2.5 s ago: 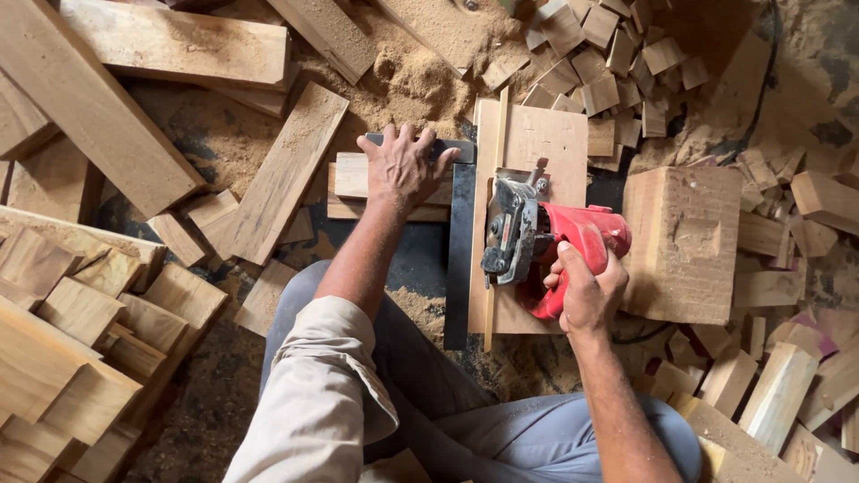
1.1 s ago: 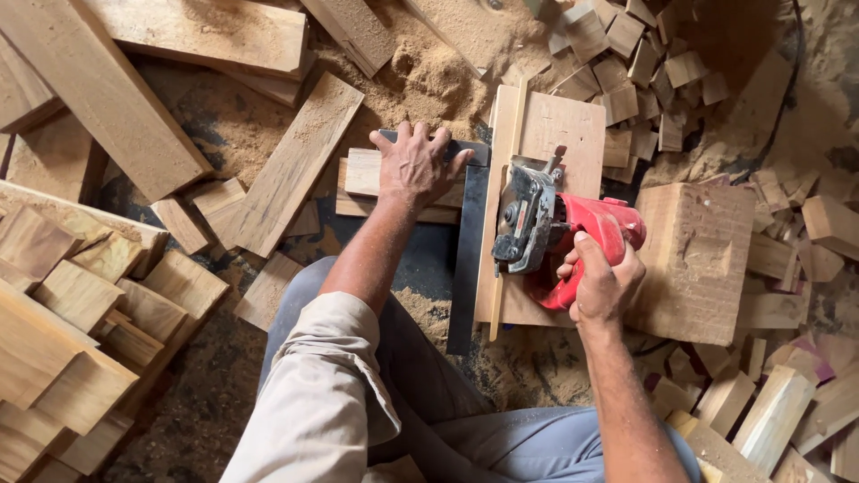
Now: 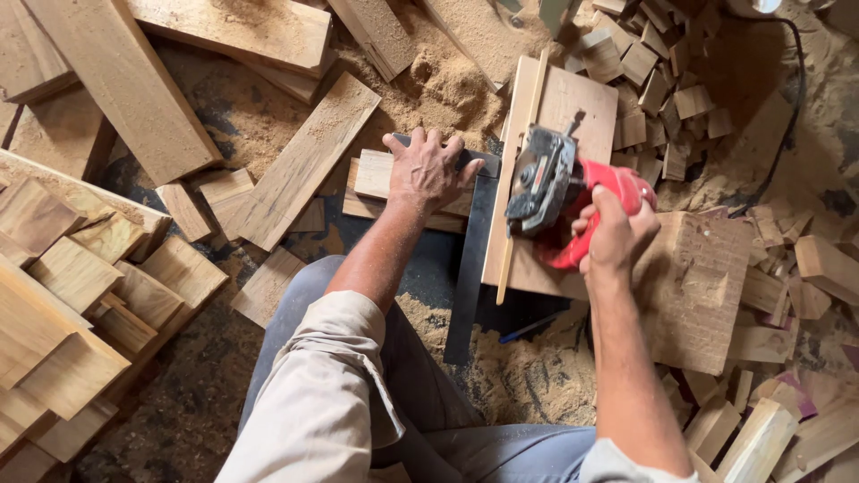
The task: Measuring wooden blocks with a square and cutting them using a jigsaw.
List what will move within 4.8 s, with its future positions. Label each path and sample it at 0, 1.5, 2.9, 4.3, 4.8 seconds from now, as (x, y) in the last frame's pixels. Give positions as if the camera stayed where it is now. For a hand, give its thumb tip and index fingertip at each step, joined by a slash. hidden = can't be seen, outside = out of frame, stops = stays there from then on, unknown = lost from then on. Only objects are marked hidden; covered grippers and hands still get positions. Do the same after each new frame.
red power saw with wooden base plate: (566, 192) (600, 291) (609, 291) (606, 286) (578, 266)
dark metal try square: (476, 235) (449, 266) (456, 276) (471, 218) (471, 225)
wooden plank with dark grain streak: (409, 180) (432, 146) (447, 157) (441, 165) (431, 168)
left hand: (478, 165)/(455, 141) (406, 214)/(401, 211) (438, 188)/(425, 148) (489, 147)/(467, 121) (488, 144)/(458, 131)
right hand: (602, 187)/(607, 171) (622, 270)/(616, 276) (629, 272)/(620, 278) (634, 276)/(635, 274) (597, 279)/(599, 275)

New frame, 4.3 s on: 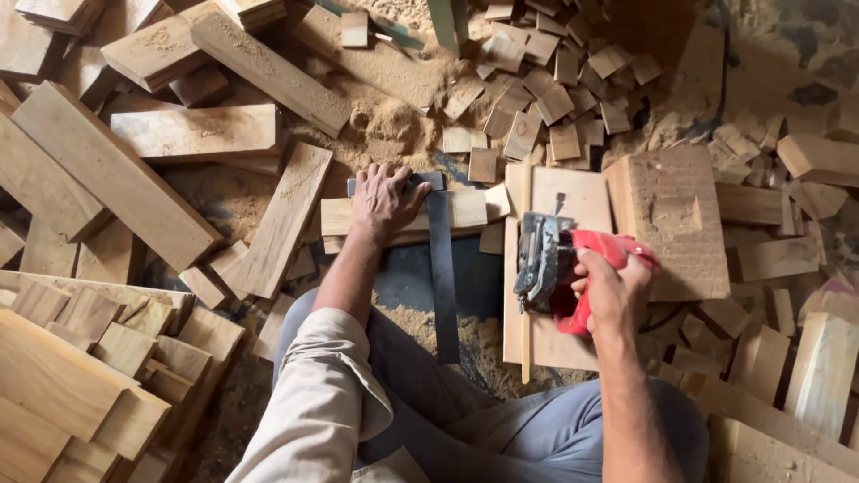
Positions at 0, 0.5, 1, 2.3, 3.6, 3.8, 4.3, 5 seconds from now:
red power saw with wooden base plate: (566, 267) (529, 258) (506, 253) (501, 245) (496, 239) (494, 234) (490, 220) (489, 172)
wooden plank with dark grain streak: (400, 213) (392, 219) (382, 222) (378, 227) stops
left hand: (428, 185)/(407, 171) (426, 183)/(404, 181) (422, 182)/(402, 188) stops
right hand: (586, 249)/(589, 248) (547, 264)/(551, 259) (527, 266)/(530, 263) (524, 259)/(524, 256) (523, 248)/(523, 246) (522, 241)/(521, 239) (518, 222)/(518, 220) (513, 156)/(518, 147)

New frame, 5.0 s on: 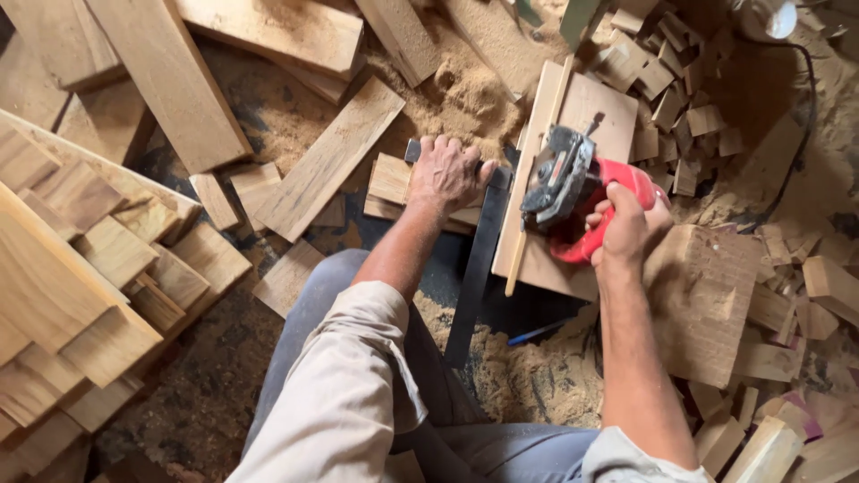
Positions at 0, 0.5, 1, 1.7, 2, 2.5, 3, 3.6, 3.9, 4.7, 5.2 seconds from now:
red power saw with wooden base plate: (581, 188) (600, 305) (605, 301) (617, 305) (615, 306) (613, 303) (607, 303) (606, 302) (603, 300) (602, 276) (578, 283)
dark metal try square: (483, 246) (488, 246) (497, 297) (505, 329) (505, 329) (505, 329) (499, 324) (531, 267) (507, 230) (519, 248) (526, 260)
wooden plank with dark grain streak: (427, 188) (442, 186) (463, 182) (463, 182) (463, 182) (465, 174) (458, 168) (458, 168) (446, 167) (460, 180) (449, 196)
small pale wooden offcut: hidden (534, 206) (534, 206) (531, 193) (656, 74) (642, 77) stops
left hand: (494, 164)/(469, 160) (491, 156)/(469, 143) (443, 228)/(420, 194) (514, 215)/(538, 170) (522, 201)/(550, 135) (463, 194)/(479, 163) (432, 236)/(412, 210) (462, 190)/(461, 146) (452, 155)/(472, 120) (513, 166)/(493, 129) (514, 178)/(489, 153)
right hand: (617, 185)/(623, 177) (637, 305)/(642, 300) (636, 282)/(633, 284) (639, 287)/(633, 293) (634, 290)/(626, 294) (635, 288)/(627, 293) (628, 288)/(621, 293) (630, 290)/(626, 291) (630, 292)/(627, 292) (628, 287)/(632, 279) (592, 295)/(590, 297)

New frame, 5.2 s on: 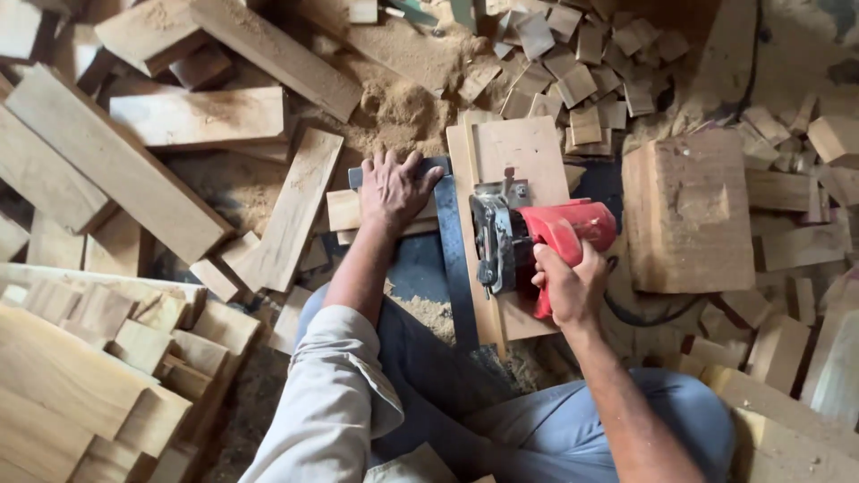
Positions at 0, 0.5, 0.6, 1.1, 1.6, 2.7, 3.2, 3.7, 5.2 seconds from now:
red power saw with wooden base plate: (526, 239) (518, 230) (517, 232) (514, 230) (515, 227) (509, 218) (502, 208) (497, 194) (569, 260)
dark metal try square: (451, 235) (441, 238) stops
wooden plank with dark grain streak: (396, 205) (387, 205) (387, 207) (387, 207) (386, 209) (382, 212) (380, 213) (378, 212) (385, 202)
left hand: (442, 168)/(417, 155) (439, 173)/(412, 164) (437, 172)/(410, 163) (438, 170)/(409, 168) (438, 173)/(410, 165) (437, 174)/(407, 170) (434, 175)/(405, 170) (429, 174)/(405, 170) (431, 172)/(396, 157)
right hand: (541, 245)/(544, 248) (540, 238)/(543, 233) (539, 239)/(541, 234) (537, 240)/(539, 231) (538, 235)/(540, 233) (534, 225)/(534, 222) (530, 211)/(530, 207) (525, 195)/(522, 190) (591, 241)/(594, 239)

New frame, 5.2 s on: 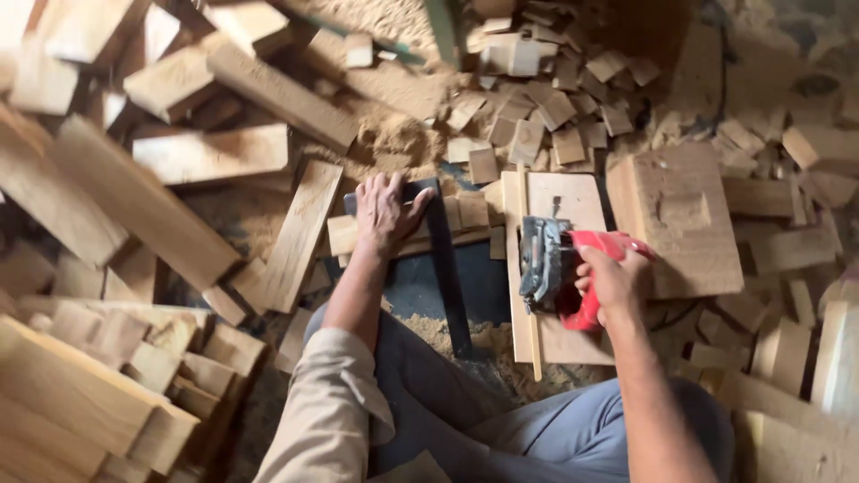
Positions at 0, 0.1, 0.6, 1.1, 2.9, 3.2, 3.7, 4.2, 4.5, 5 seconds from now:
red power saw with wooden base plate: (568, 266) (566, 264) (562, 254) (573, 244) (528, 211) (547, 237) (563, 243) (570, 251) (573, 251) (558, 241)
dark metal try square: (443, 252) (446, 260) (445, 294) stops
wooden plank with dark grain streak: (395, 224) (392, 228) (386, 205) (392, 200) outside outside outside stops
long pale wooden plank: (299, 237) (299, 237) (299, 237) (299, 237) (299, 237) (299, 237) (300, 193) (296, 206) (399, 191) (413, 195)
left hand: (433, 193)/(402, 182) (436, 208)/(399, 188) (402, 265)/(390, 255) (469, 207)/(459, 170) outside outside (322, 226)/(272, 182) (309, 217)/(291, 199) (377, 211)/(379, 167) (395, 214)/(396, 191)
right hand: (586, 246)/(590, 244) (580, 245)/(582, 247) (572, 232)/(567, 247) (582, 227)/(577, 234) (542, 170)/(542, 167) (572, 211)/(573, 211) (591, 222)/(592, 219) (590, 227)/(593, 227) (593, 228)/(593, 230) (575, 211)/(578, 213)

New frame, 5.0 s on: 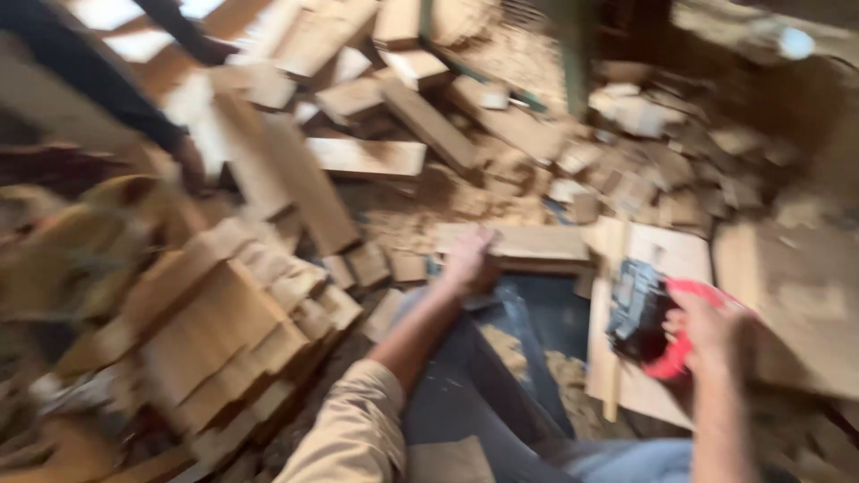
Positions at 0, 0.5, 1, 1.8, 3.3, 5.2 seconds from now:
red power saw with wooden base plate: (652, 315) (643, 292) (661, 306) (656, 303) (672, 312) hidden
dark metal try square: (526, 335) (526, 335) (526, 335) (526, 335) (558, 326) (550, 300)
left hand: (491, 257)/(496, 237) outside (650, 418)/(616, 417) unknown
right hand: (675, 288)/(679, 291) (668, 270)/(673, 274) (691, 279)/(694, 286) (684, 281)/(685, 287) (706, 294)/(707, 296) unknown

